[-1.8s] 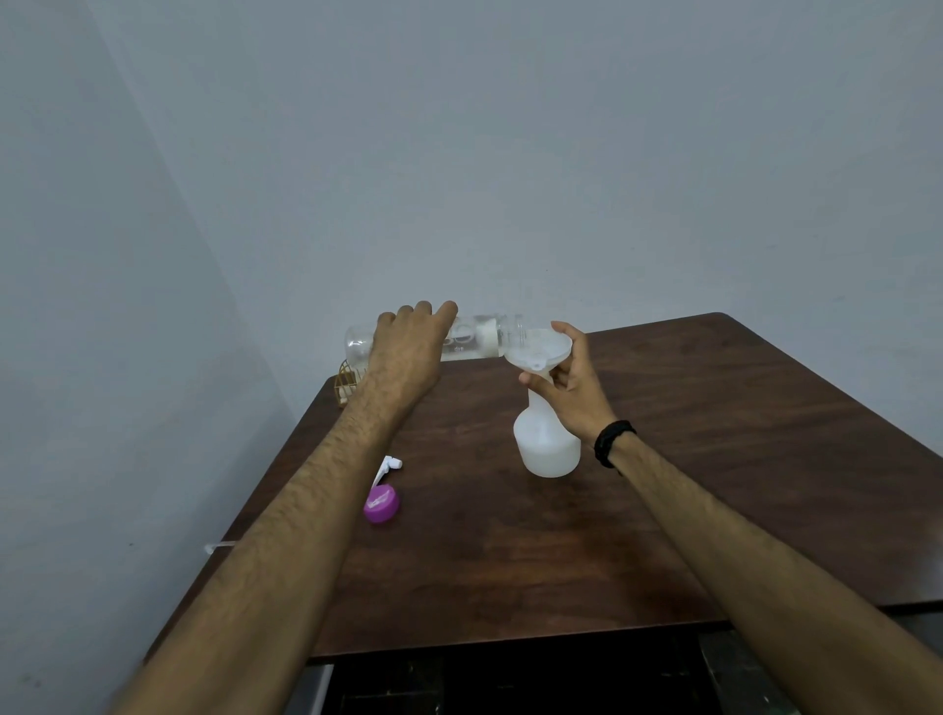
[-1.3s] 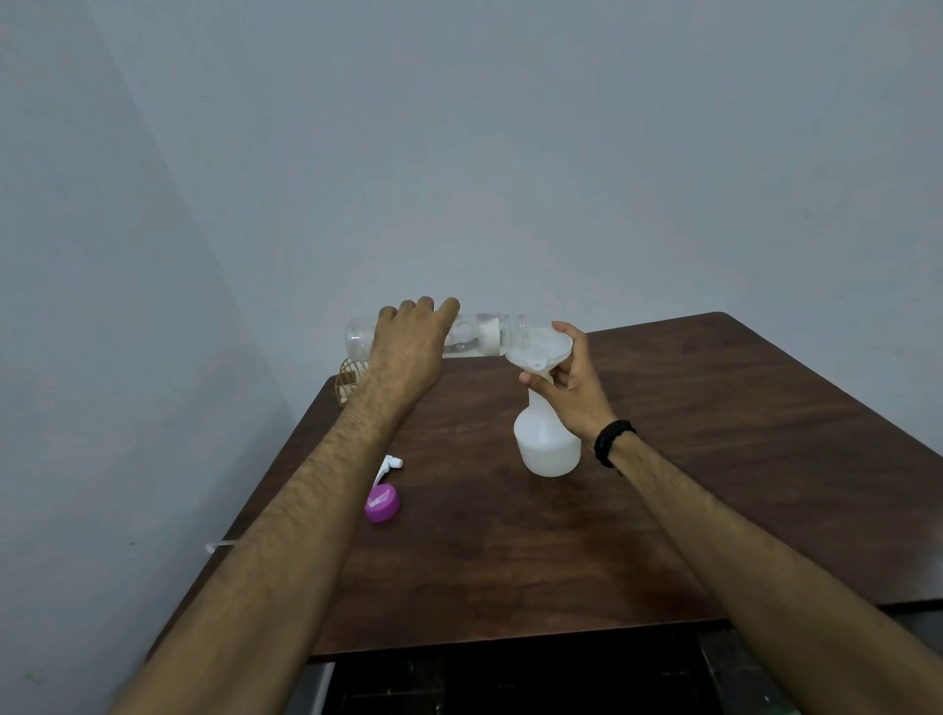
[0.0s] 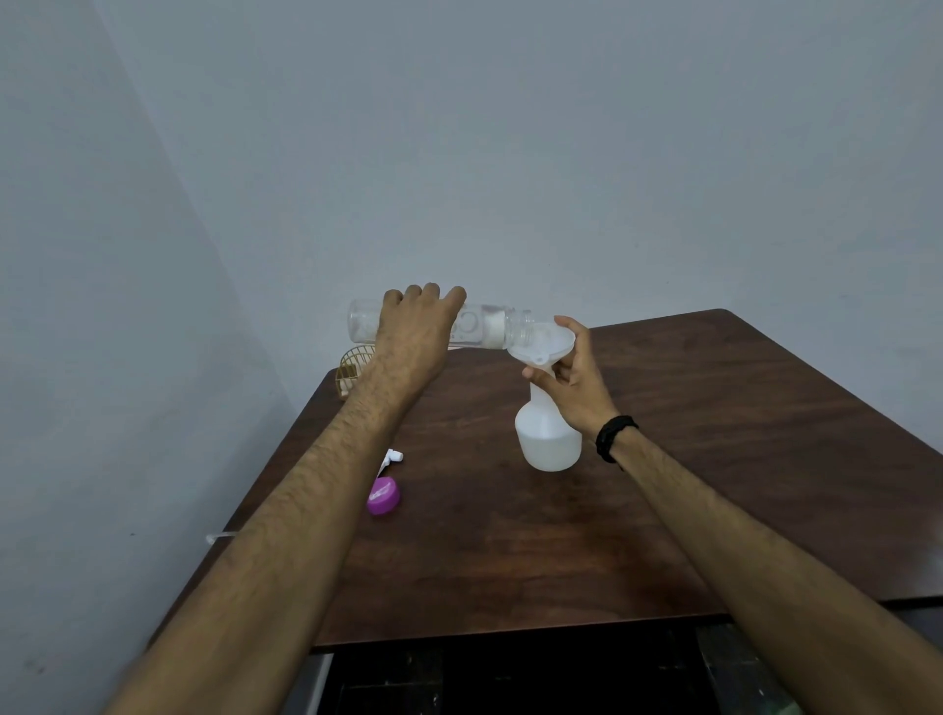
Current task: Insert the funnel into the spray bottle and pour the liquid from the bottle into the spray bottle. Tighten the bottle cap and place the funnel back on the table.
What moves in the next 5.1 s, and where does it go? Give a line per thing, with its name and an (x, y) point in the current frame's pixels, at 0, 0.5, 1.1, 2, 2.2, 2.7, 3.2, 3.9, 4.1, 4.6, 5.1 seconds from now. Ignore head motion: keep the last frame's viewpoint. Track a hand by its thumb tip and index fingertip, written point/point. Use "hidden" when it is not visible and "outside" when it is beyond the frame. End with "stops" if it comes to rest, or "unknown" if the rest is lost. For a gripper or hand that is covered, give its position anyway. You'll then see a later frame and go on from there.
clear water bottle: (446, 324) (452, 313) (449, 317) (451, 410) stops
purple bottle cap: (383, 495) (383, 495) (383, 495) (383, 495) (383, 495) (387, 488) (383, 458) (430, 338) (431, 340) (435, 347) (439, 348)
left hand: (422, 332)/(449, 299) (435, 322)/(461, 290) (429, 334)/(452, 299) (493, 433)/(455, 406) (495, 451)/(441, 412) (412, 495)/(388, 451) (406, 459)/(388, 432) (462, 345)/(441, 328) (464, 342)/(443, 323) (436, 352)/(421, 323) (423, 354)/(408, 336)
right hand: (524, 372)/(553, 323) (524, 372)/(553, 323) (524, 373)/(552, 323) (526, 393)/(566, 337) (535, 408)/(575, 360) (452, 465)/(482, 423) (432, 458)/(457, 417) (432, 464)/(455, 425) stops

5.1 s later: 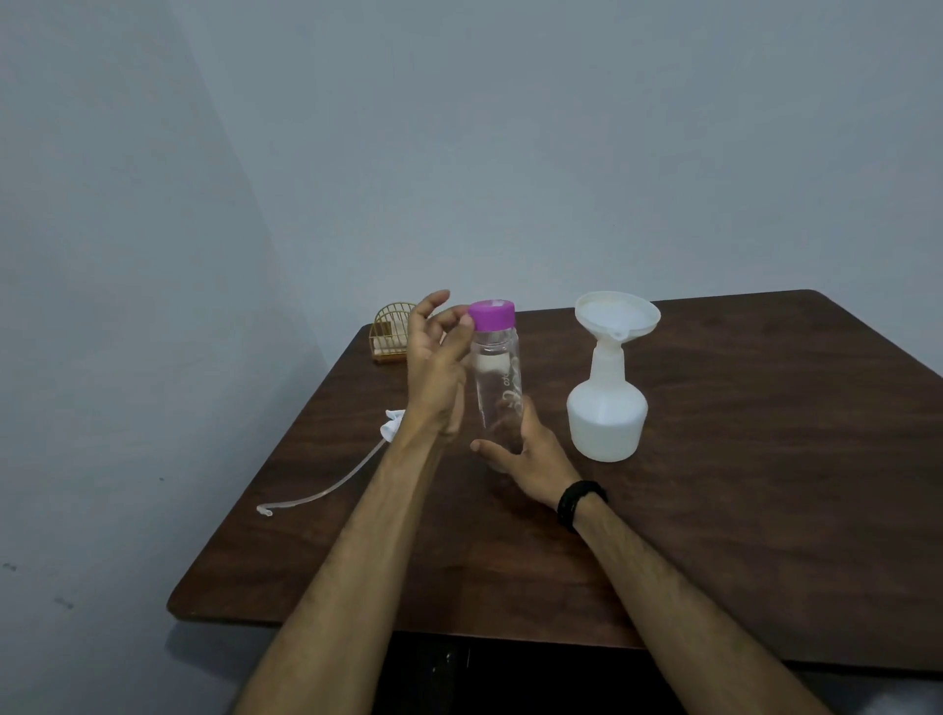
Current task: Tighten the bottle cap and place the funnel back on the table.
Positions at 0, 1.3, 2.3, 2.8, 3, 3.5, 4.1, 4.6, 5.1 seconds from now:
clear water bottle: (498, 389) (498, 392) (499, 394) (497, 395) (501, 395) (499, 401) (500, 396) (506, 404) (603, 441)
purple bottle cap: (491, 314) (486, 322) (485, 327) (482, 329) (486, 322) (490, 326) (488, 327) (495, 329) (600, 356)
white plastic funnel: (616, 317) (616, 317) (616, 317) (616, 317) (616, 317) (616, 317) (609, 313) (703, 326) (811, 450)
left hand: (472, 320)/(456, 298) (492, 311)/(470, 295) (505, 317)/(490, 306) (502, 328)/(488, 307) (508, 352)/(481, 313) (495, 418)/(460, 388) (537, 430)/(503, 402) (541, 437)/(516, 414) (640, 488)/(598, 462)
right hand: (471, 442)/(497, 403) (470, 444)/(496, 405) (470, 445)/(495, 399) (468, 446)/(496, 400) (483, 442)/(516, 398) (600, 376)/(643, 371) (573, 333)/(628, 296) (685, 347)/(710, 305) (803, 429)/(832, 436)

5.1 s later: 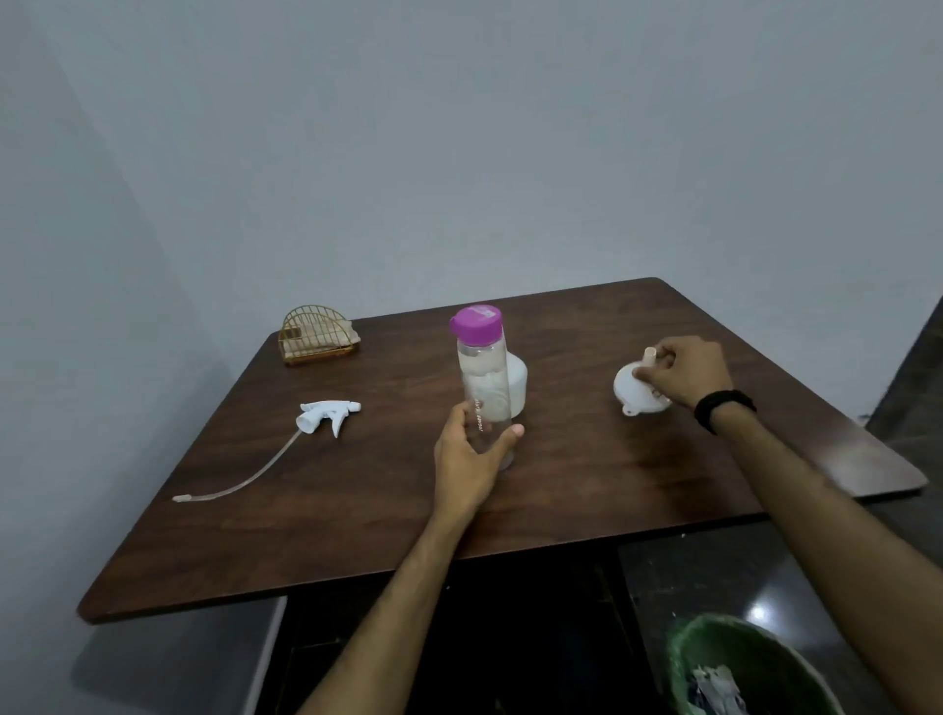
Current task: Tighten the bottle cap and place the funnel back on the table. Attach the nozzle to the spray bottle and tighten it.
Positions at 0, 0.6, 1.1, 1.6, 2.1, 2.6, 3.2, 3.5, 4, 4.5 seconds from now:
clear water bottle: (488, 394) (582, 322) (578, 266) stops
purple bottle cap: (477, 324) (579, 264) (578, 220) (580, 209) stops
white plastic funnel: (639, 386) (655, 342) (632, 291) stops
white spray bottle: (514, 382) (514, 382) (514, 382) (514, 382) (514, 382) (514, 382) (490, 375) (489, 376) (489, 362) (489, 362)
white spray nozzle with tube: (327, 414) (327, 414) (327, 414) (327, 414) (327, 414) (327, 414) (327, 413) (337, 411) (352, 306) (372, 174)
left hand: (520, 429)/(489, 415) (604, 361)/(568, 344) (593, 295)/(564, 294) (599, 291)/(547, 286) (612, 356)/(584, 336) (491, 424)/(494, 412) (322, 414)/(299, 406) (332, 417)/(307, 404) (348, 325)/(355, 332) (390, 192)/(409, 204)
right hand: (636, 373)/(653, 375) (662, 330)/(664, 328) (637, 282)/(640, 286) (626, 279)/(642, 277) (616, 334)/(641, 321) (557, 370)/(576, 359) (478, 371)/(503, 350) (479, 374)/(509, 351) (439, 404)/(450, 390) (449, 348)/(445, 337)

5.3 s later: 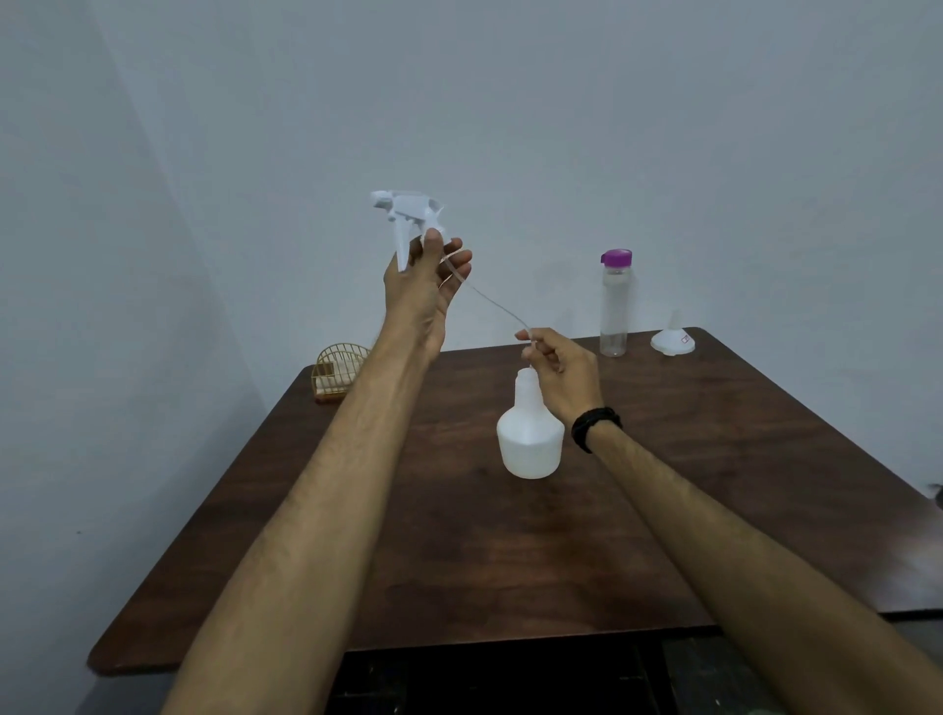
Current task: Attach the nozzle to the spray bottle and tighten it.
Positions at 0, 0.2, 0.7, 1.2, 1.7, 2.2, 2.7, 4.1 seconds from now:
white spray bottle: (529, 433) (529, 433) (534, 422) (540, 415) (541, 412) (546, 412) (546, 413) (529, 436)
white spray nozzle with tube: (411, 215) (443, 229) (514, 351) (517, 359) (514, 358) (513, 358) (513, 359) (513, 369)
left hand: (435, 235)/(446, 243) (463, 253)/(465, 258) (532, 364)/(528, 368) (538, 370)/(530, 367) (526, 373)/(531, 363) (531, 371)/(532, 366) (537, 378)/(527, 367) (562, 457)/(529, 423)
right hand: (530, 349)/(520, 337) (527, 362)/(518, 360) (518, 394)/(517, 383) (521, 405)/(523, 390) (520, 404)/(523, 394) (523, 405)/(524, 397) (523, 404)/(524, 400) (521, 406)/(539, 375)

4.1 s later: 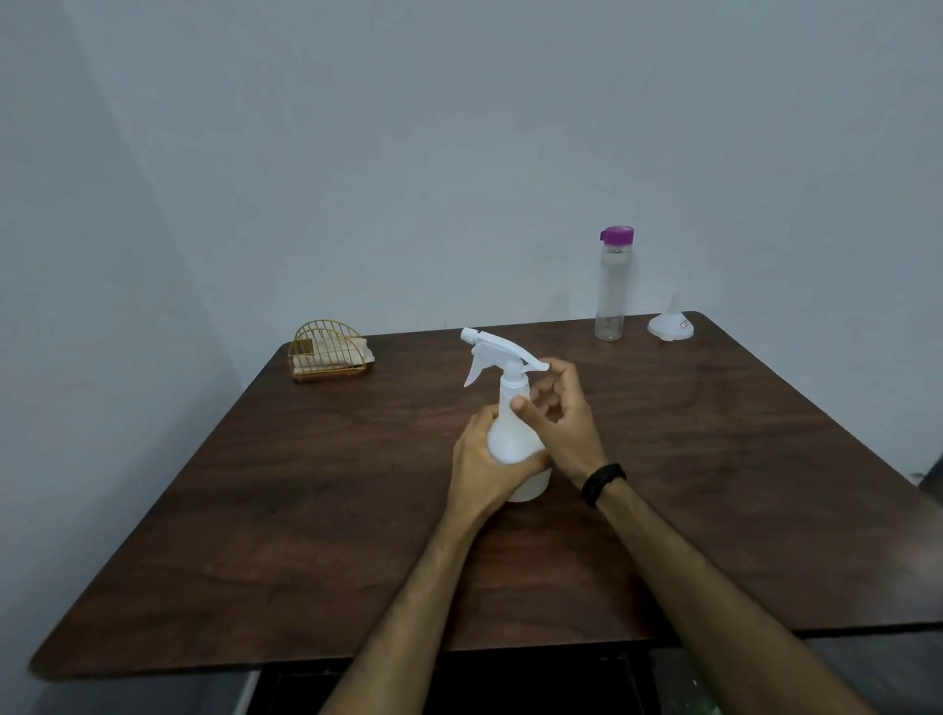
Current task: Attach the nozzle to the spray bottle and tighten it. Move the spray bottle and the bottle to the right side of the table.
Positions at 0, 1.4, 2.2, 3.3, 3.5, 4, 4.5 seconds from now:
white spray bottle: (517, 442) (617, 524) (625, 521) (552, 362) (553, 340) (557, 315) (553, 315)
white spray nozzle with tube: (502, 355) (536, 426) (542, 418) (538, 300) (542, 278) (549, 259) (551, 257)
left hand: (553, 453)/(518, 414) (652, 527)/(627, 517) (663, 525)/(634, 503) (578, 387)/(531, 350) (571, 362)/(531, 328) (573, 336)/(538, 305) (431, 385)/(414, 369)
right hand: (510, 398)/(530, 364) (513, 437)/(527, 468) (516, 433)/(541, 459) (579, 411)/(586, 386) (570, 386)/(579, 364) (566, 369)/(574, 350) (554, 379)/(570, 359)

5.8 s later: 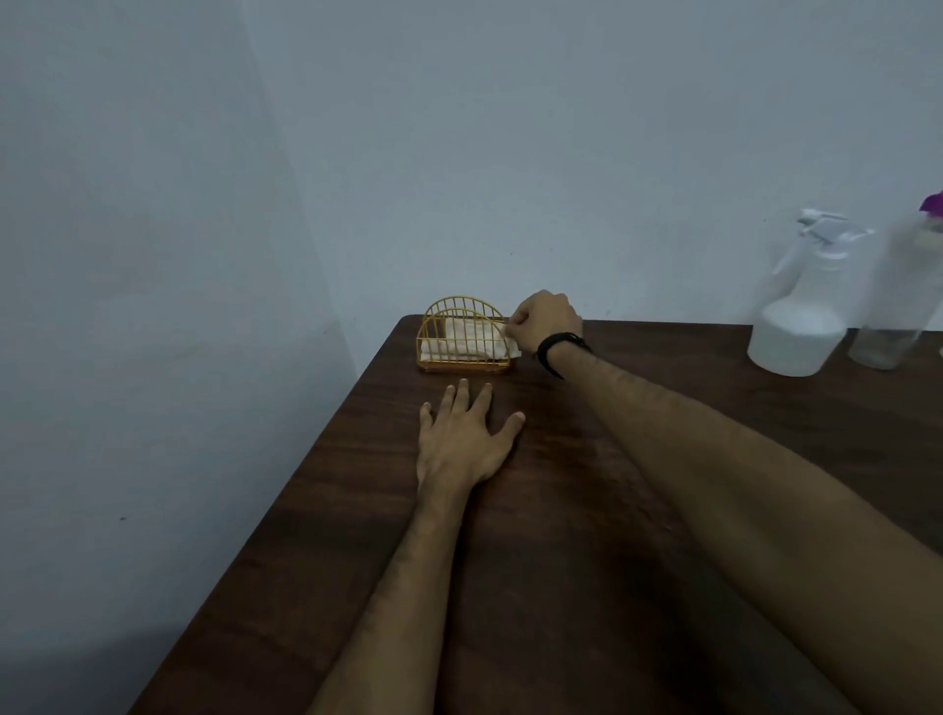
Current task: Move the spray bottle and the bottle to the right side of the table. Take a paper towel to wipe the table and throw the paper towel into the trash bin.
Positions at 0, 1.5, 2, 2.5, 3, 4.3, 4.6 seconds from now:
white paper towel: (483, 335) (488, 317) (566, 284) (595, 413) (635, 551) (681, 460) (598, 544)
left hand: (518, 411)/(486, 381) (521, 412)/(486, 382) (520, 410)/(484, 381) (538, 406)/(582, 432) (628, 507)/(638, 515) (586, 539)/(561, 479) (517, 512)/(486, 460)
right hand: (505, 327)/(511, 331) (517, 280)/(520, 290) (577, 223)/(581, 226) (635, 320)/(620, 307) (679, 591)/(650, 536) (691, 460)/(680, 465) (603, 549)/(594, 541)

